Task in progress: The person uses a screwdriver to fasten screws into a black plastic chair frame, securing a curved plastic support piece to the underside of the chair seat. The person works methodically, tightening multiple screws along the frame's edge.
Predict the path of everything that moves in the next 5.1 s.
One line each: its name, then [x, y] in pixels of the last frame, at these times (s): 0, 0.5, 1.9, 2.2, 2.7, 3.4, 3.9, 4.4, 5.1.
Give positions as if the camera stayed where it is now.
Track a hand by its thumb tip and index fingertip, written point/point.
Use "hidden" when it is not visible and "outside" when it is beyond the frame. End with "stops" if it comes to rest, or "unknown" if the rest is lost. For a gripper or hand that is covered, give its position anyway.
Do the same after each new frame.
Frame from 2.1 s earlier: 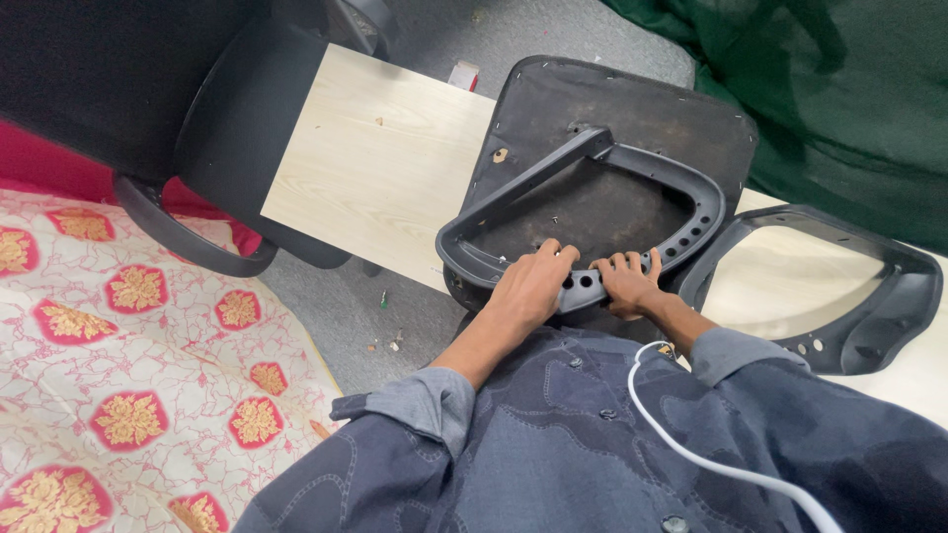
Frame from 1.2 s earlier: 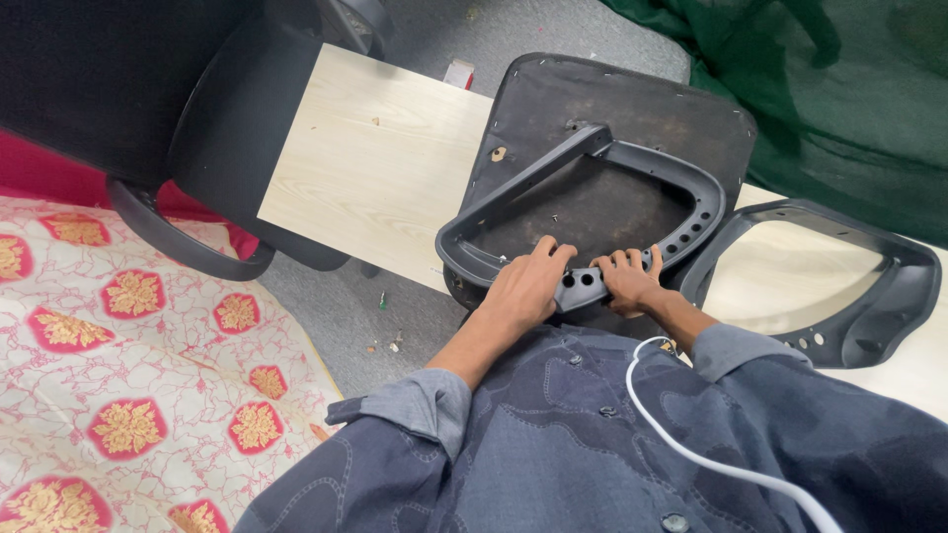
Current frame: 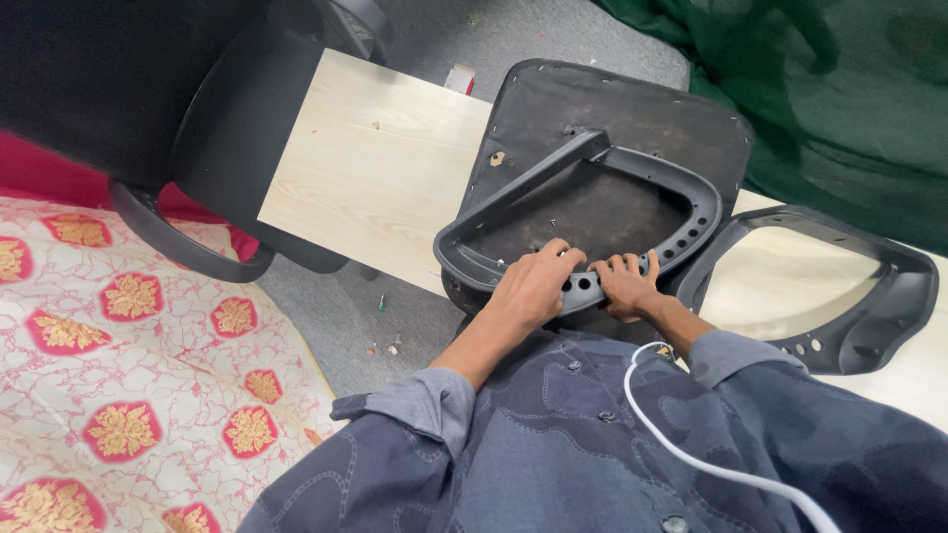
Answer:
left hand: [554, 283]/[577, 257] [553, 279]/[569, 241] [579, 265]/[562, 256] [573, 273]/[578, 258] [578, 272]/[565, 248] [570, 274]/[566, 247] [549, 280]/[574, 247] [559, 274]/[564, 245] [562, 272]/[555, 252]

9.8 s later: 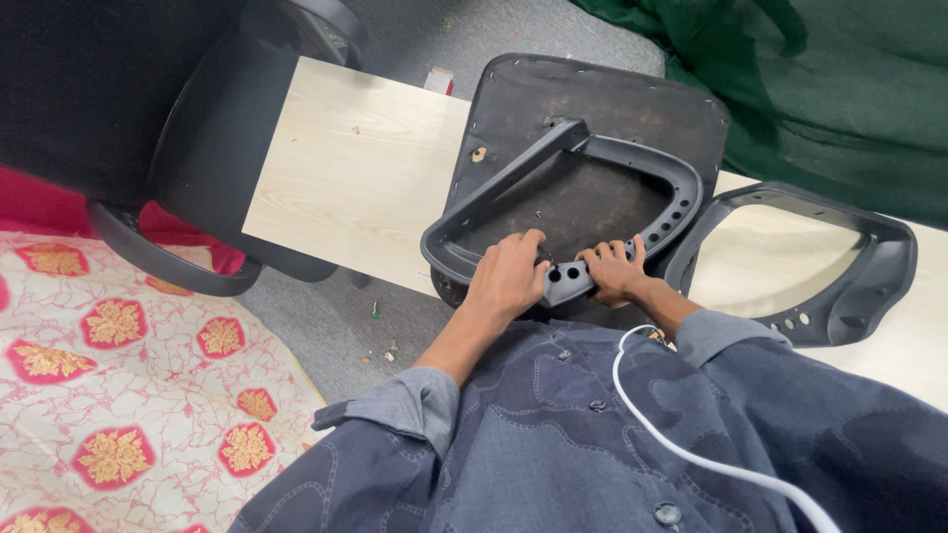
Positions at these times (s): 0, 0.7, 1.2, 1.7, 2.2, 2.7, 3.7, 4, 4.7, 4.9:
left hand: [546, 264]/[539, 238] [526, 274]/[553, 251] [548, 263]/[535, 240] [529, 271]/[550, 252] [541, 263]/[535, 244] [542, 263]/[537, 244] [542, 265]/[548, 247] [550, 261]/[535, 250] [544, 266]/[530, 254] [539, 267]/[527, 246]

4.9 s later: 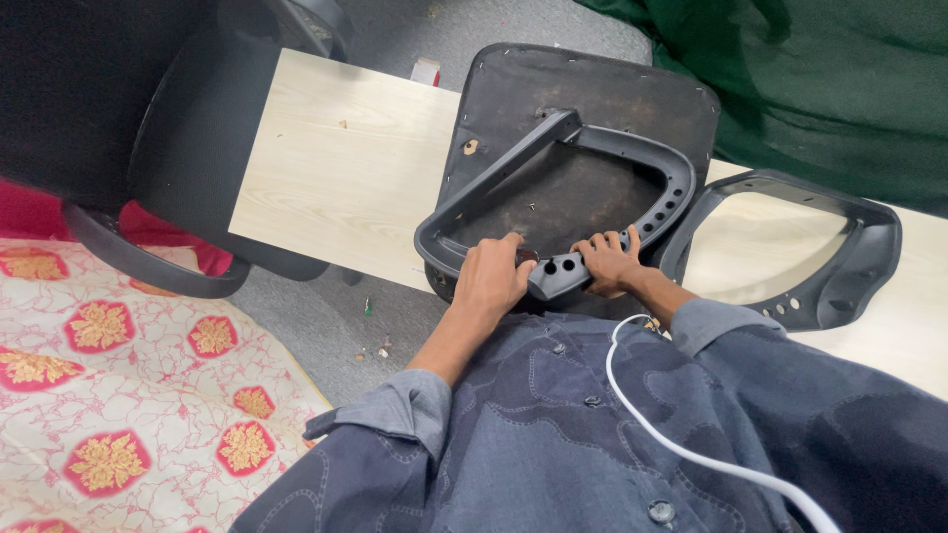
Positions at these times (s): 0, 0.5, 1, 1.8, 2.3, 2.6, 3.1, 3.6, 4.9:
red-handled screwdriver: [526, 256] [533, 254] hidden hidden [531, 261] [532, 260] [532, 260] hidden [619, 203]
left hand: [532, 262]/[520, 240] [521, 265]/[531, 243] [538, 262]/[523, 244] [540, 260]/[521, 253] [516, 275]/[527, 243] [533, 268]/[522, 248] [518, 271]/[529, 245] [539, 258]/[514, 263] [528, 266]/[528, 253]
right hand: [587, 294]/[573, 253] [585, 297]/[571, 255] [585, 298]/[571, 254] [583, 298]/[569, 255] [582, 298]/[568, 254] [583, 299]/[569, 255] [583, 299]/[569, 255] [583, 295]/[569, 252] [591, 216]/[595, 208]

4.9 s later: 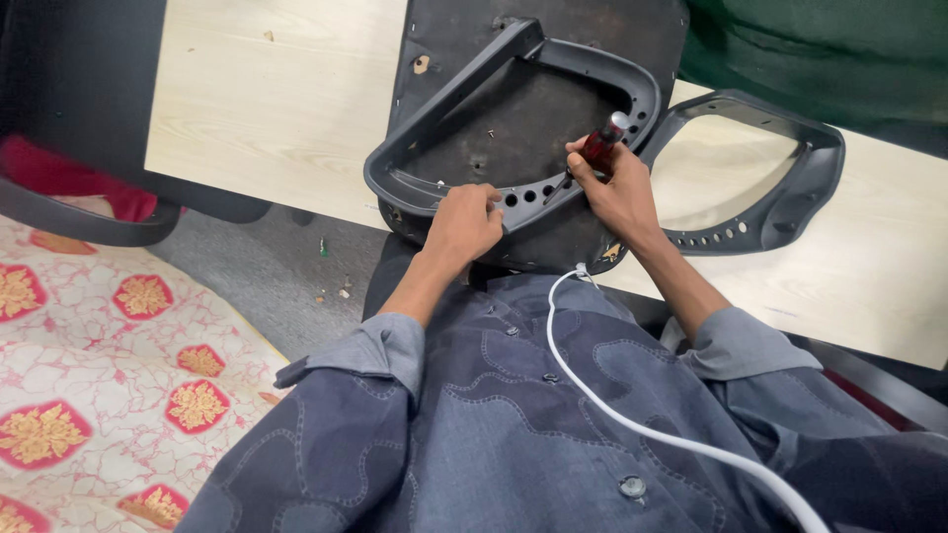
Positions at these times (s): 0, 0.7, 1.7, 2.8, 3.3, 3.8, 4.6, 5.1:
red-handled screwdriver: [601, 144] [568, 188] [556, 188] [556, 188] [547, 189] [522, 198] [521, 201] [531, 195]
left hand: [498, 212]/[497, 196] [508, 236]/[500, 192] [502, 228]/[512, 197] stops
right hand: [570, 158]/[575, 148] [549, 190]/[564, 178] [542, 190]/[556, 177] [539, 193]/[553, 177] [533, 194]/[545, 176] [513, 203]/[510, 186] [525, 212]/[512, 201] [535, 202]/[529, 178]

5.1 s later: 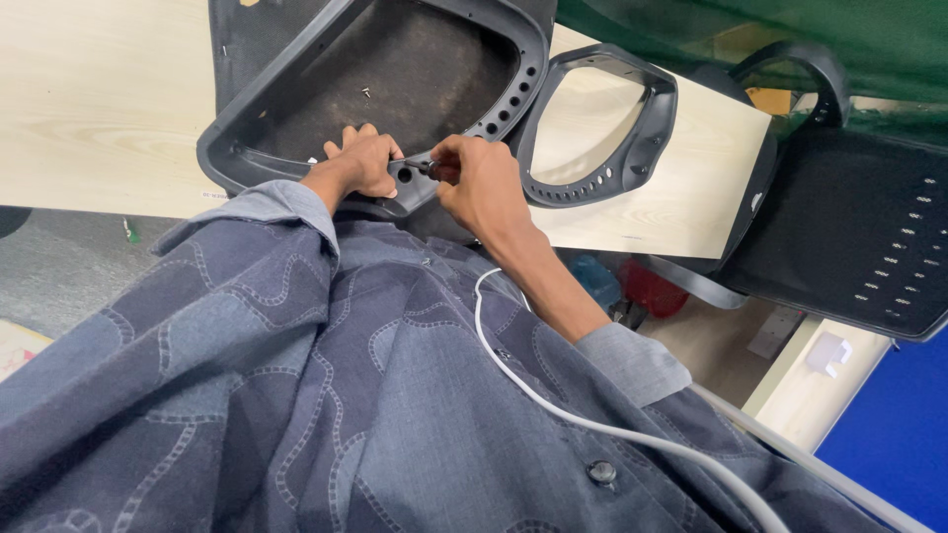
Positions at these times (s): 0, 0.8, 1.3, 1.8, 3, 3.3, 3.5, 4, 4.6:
red-handled screwdriver: [438, 172] [439, 167] [445, 174] [452, 178] [451, 182] [442, 188] [448, 187] [457, 195] [469, 195]
left hand: [392, 197]/[401, 166] [395, 196]/[401, 166] [395, 196]/[400, 165] [396, 189]/[400, 158] [398, 174]/[397, 162] [400, 174]/[394, 161] [399, 175]/[391, 165] [400, 173]/[391, 162] [347, 96]/[340, 104]
right hand: [444, 181]/[435, 152] [442, 181]/[439, 142] [443, 170]/[453, 151] [451, 192]/[460, 164] [442, 192]/[456, 160] [450, 185]/[452, 185] [449, 198]/[457, 175] [457, 209]/[461, 184] [464, 206]/[470, 183]

